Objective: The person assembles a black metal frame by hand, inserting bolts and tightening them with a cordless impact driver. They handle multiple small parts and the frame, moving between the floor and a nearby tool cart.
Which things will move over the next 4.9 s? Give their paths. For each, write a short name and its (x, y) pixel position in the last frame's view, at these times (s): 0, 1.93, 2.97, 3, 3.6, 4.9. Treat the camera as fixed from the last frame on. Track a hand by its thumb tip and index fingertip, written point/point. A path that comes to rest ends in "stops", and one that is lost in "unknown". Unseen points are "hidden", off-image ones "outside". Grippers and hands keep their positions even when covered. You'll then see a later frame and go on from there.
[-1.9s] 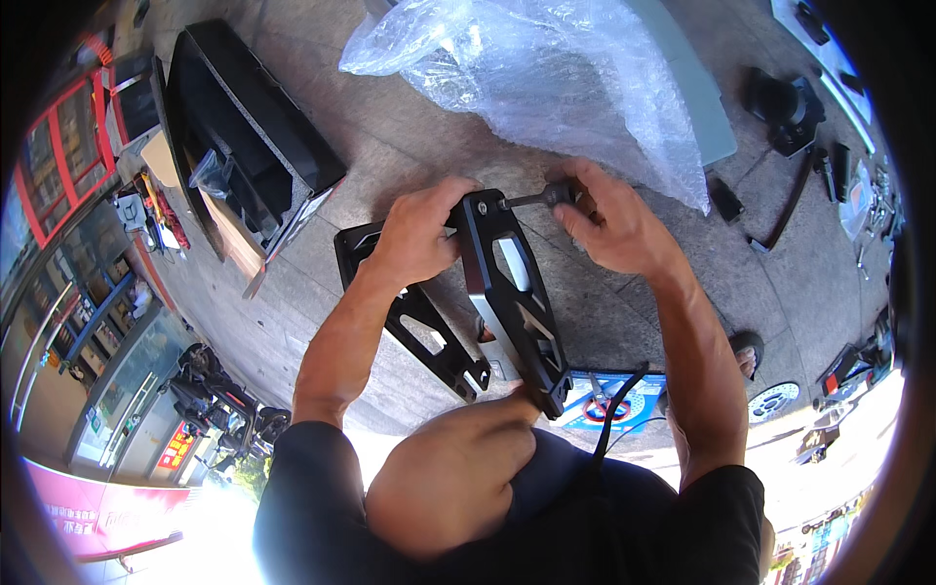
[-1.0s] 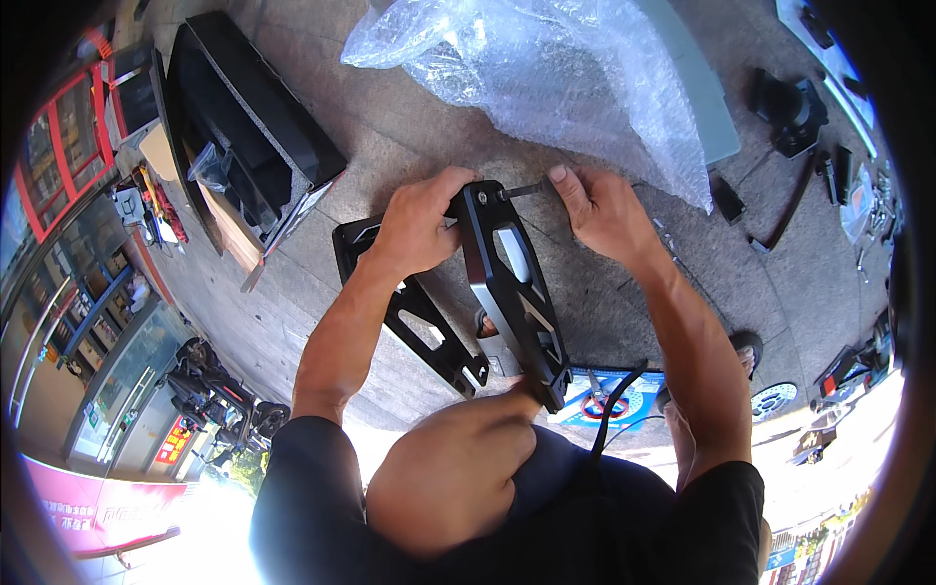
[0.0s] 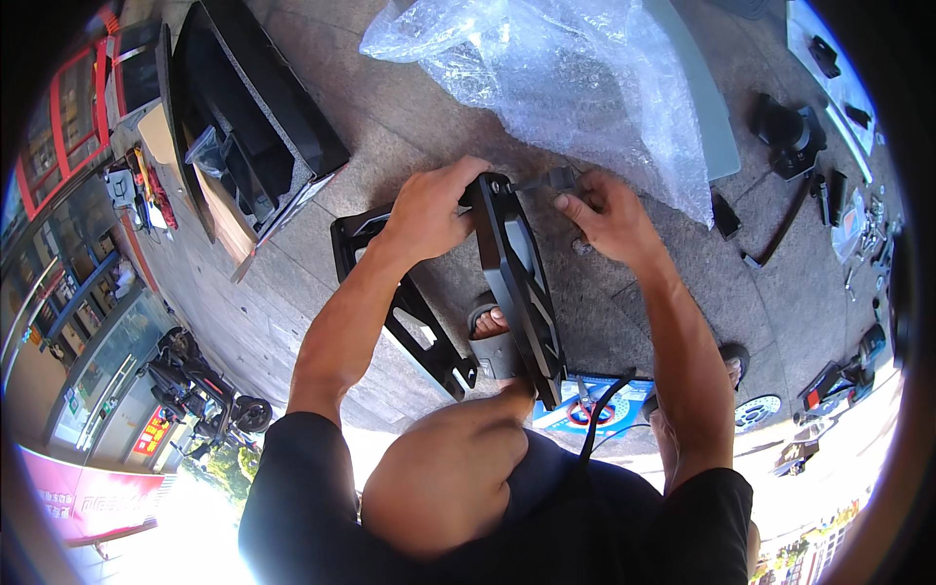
black metal U-shaped frame: (494, 271) (456, 251) (399, 279) (407, 275) (432, 268) (445, 273)
hex bit socket: (550, 180) (488, 184) (330, 252) (339, 247) (354, 225) (358, 217)
left hand: (475, 210)/(484, 170) (435, 321)/(387, 295) (337, 265)/(338, 250) (343, 257)/(341, 242) (355, 236)/(354, 224) (340, 218)/(364, 213)
right hand: (563, 192)/(574, 180) (507, 190)/(508, 166) (352, 271)/(333, 244) (355, 254)/(341, 221) (377, 249)/(365, 197) (386, 235)/(371, 194)

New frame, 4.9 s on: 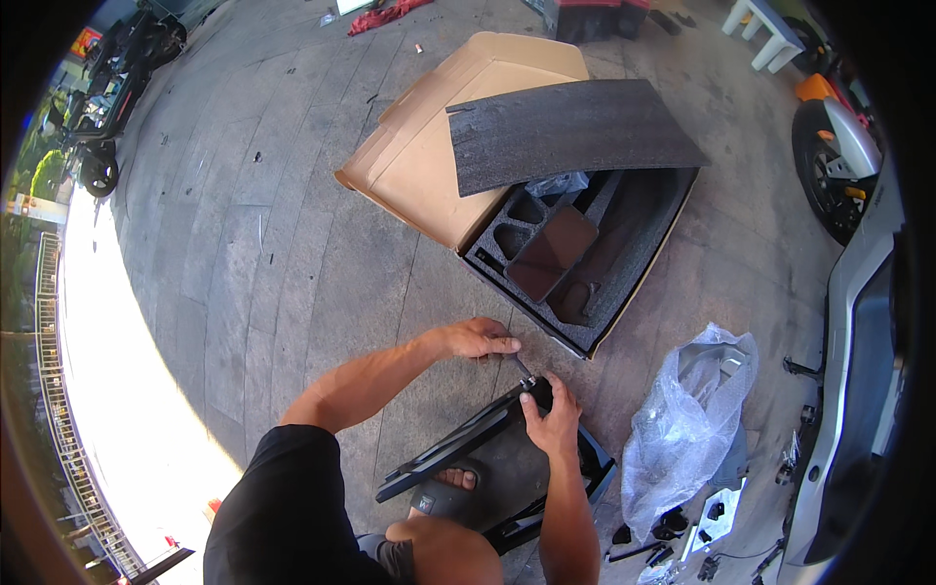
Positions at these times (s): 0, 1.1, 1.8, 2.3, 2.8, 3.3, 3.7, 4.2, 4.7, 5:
black metal U-shaped frame: (505, 446) (513, 437) (524, 470) stops
blue cordless impact driver: outside outside outside outside outside outside outside outside (597, 536) (608, 529)
short black driver bit adapter: hidden hidden hidden hidden outside outside (582, 580) (621, 512) hidden hidden
left hand: (517, 348)/(510, 353) (516, 350)/(513, 348) (494, 319)/(488, 323) (472, 282)/(478, 283) (575, 380)/(571, 380) outside (584, 581)/(594, 573) (618, 524)/(627, 505) (587, 468)/(568, 441) (497, 338)/(480, 325)
right hand: (524, 399)/(548, 372) (561, 423)/(581, 405) (588, 524)/(605, 505) outside outside outside outside outside (596, 522)/(589, 518) (607, 517)/(600, 510)

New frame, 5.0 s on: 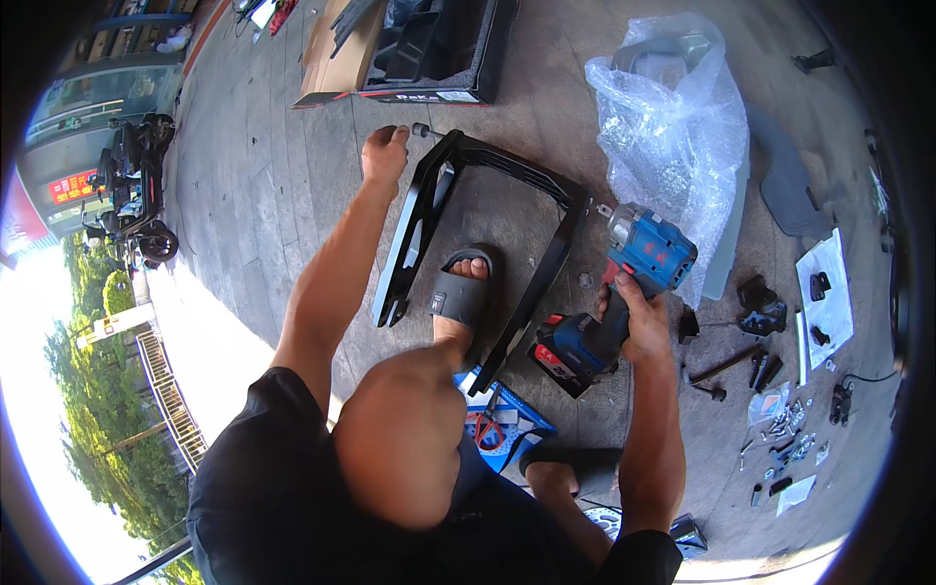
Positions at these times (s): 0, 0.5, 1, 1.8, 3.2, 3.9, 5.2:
hex bit socket: (426, 132) (403, 129) (549, 183) (731, 255) (738, 268) hidden hidden
blue cordless impact driver: (626, 290) (631, 289) (634, 285) (749, 375) (740, 384) (732, 336) (747, 341)
left hand: (409, 128)/(403, 131) (391, 116)/(399, 124) (545, 205)/(561, 177) (727, 272)/(731, 244) (728, 282)/(740, 259) (674, 295)/(679, 278) (722, 209)/(725, 200)
right hand: (618, 272)/(614, 272) (627, 277)/(627, 276) (618, 285)/(618, 277) (736, 339)/(735, 335) (725, 347)/(727, 343) (695, 338)/(702, 315) (711, 333)/(716, 320)

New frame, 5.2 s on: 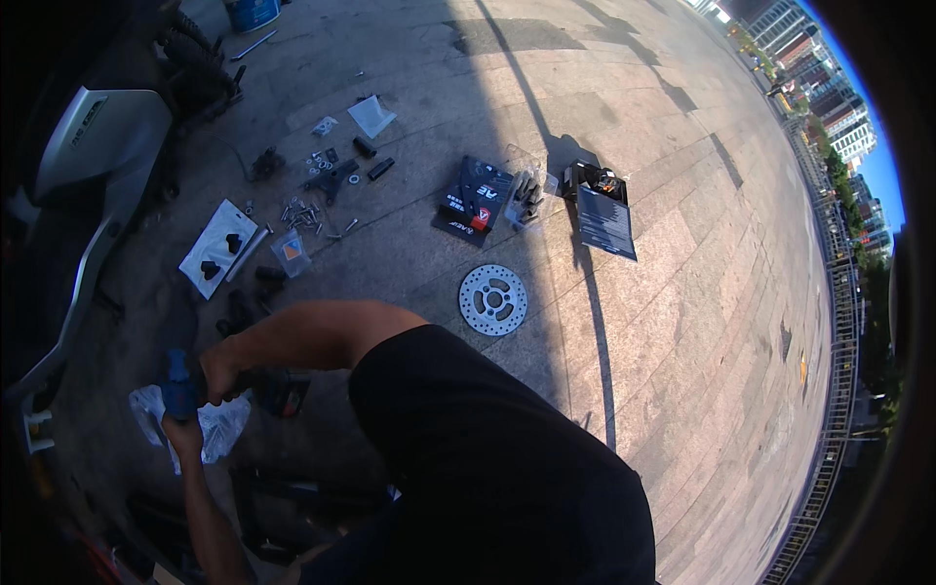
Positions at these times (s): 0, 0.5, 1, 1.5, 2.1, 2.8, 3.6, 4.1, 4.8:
hex bit socket: hidden hidden hidden (198, 395) (231, 387) (208, 389) (204, 386) stops
blue cordless impact driver: (205, 385) (200, 379) (198, 378) (232, 364) (263, 354) (244, 356) stops
left hand: (188, 405)/(185, 402) (179, 397)/(174, 387) (179, 394)/(173, 385) (213, 393)/(199, 384) (215, 420)/(205, 415) (215, 407)/(207, 402) (208, 411)/(203, 403) stops
right hand: (217, 406)/(212, 405) (208, 400)/(197, 396) (207, 400)/(196, 397) (231, 387)/(223, 381) (264, 370)/(261, 367) (240, 375)/(234, 371) stops

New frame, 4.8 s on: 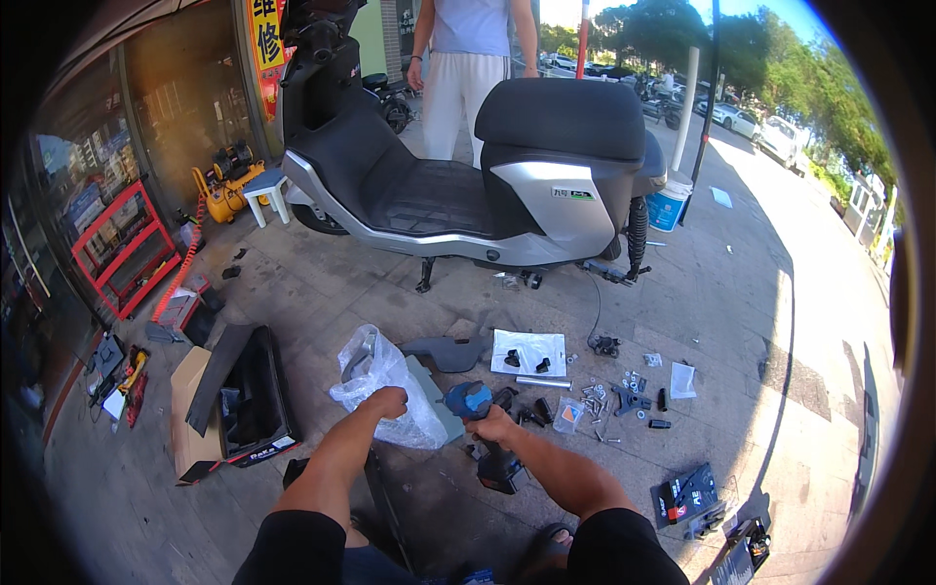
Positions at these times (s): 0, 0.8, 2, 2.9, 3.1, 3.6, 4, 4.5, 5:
black metal U-shaped frame: (369, 497) (369, 497) (362, 496) (353, 489) stops
hex bit socket: (442, 401) hidden (404, 432) (386, 456) (385, 456) (381, 456) (383, 457) (386, 459) (390, 450)
blue cordless impact driver: (481, 424) (494, 419) (445, 451) (431, 472) (432, 472) (425, 473) (429, 471) (432, 473) (437, 465)
left hand: (402, 409)/(403, 403) (421, 391)/(424, 381) (377, 473)/(364, 473) (365, 470)/(358, 466) stops
right hand: (465, 427)/(464, 421) (475, 419)/(478, 419) (436, 447)/(432, 446) (420, 470)/(414, 468) (420, 470)/(414, 467) (413, 471)/(410, 471) (417, 471)/(415, 468) (422, 472)/(415, 469) (427, 464)/(421, 461)

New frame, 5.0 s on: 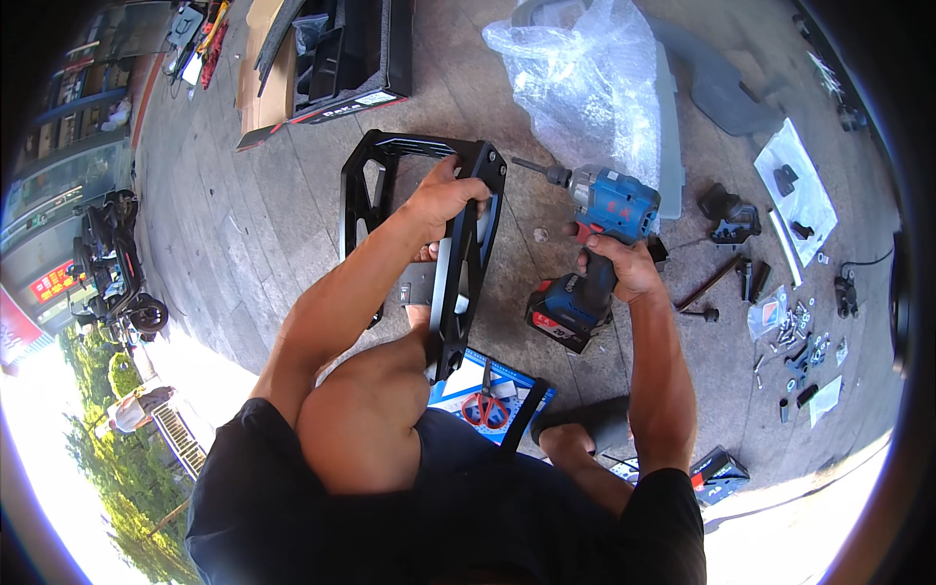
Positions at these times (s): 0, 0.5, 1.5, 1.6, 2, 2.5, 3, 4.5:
black metal U-shaped frame: (443, 237) (441, 235) (437, 230) (439, 231) (440, 231) (439, 226) (445, 223) (226, 231)
hex bit socket: (547, 173) (531, 170) (525, 166) (527, 165) (538, 171) (580, 168) (607, 149) (233, 273)
blue cordless impact driver: (601, 246) (587, 241) (582, 240) (584, 240) (596, 239) (630, 243) (653, 240) (183, 327)
left hand: (488, 193)/(483, 170) (489, 199)/(486, 176) (486, 198)/(475, 172) (487, 198)/(474, 175) (498, 199)/(488, 178) (497, 186)/(487, 169) (528, 180)/(498, 168) (178, 351)/(205, 306)
right hand: (590, 237)/(583, 217) (573, 232)/(566, 214) (561, 228)/(558, 214) (565, 229)/(561, 214) (579, 234)/(573, 211) (624, 237)/(614, 209) (648, 238)/(640, 192) (244, 468)/(272, 426)

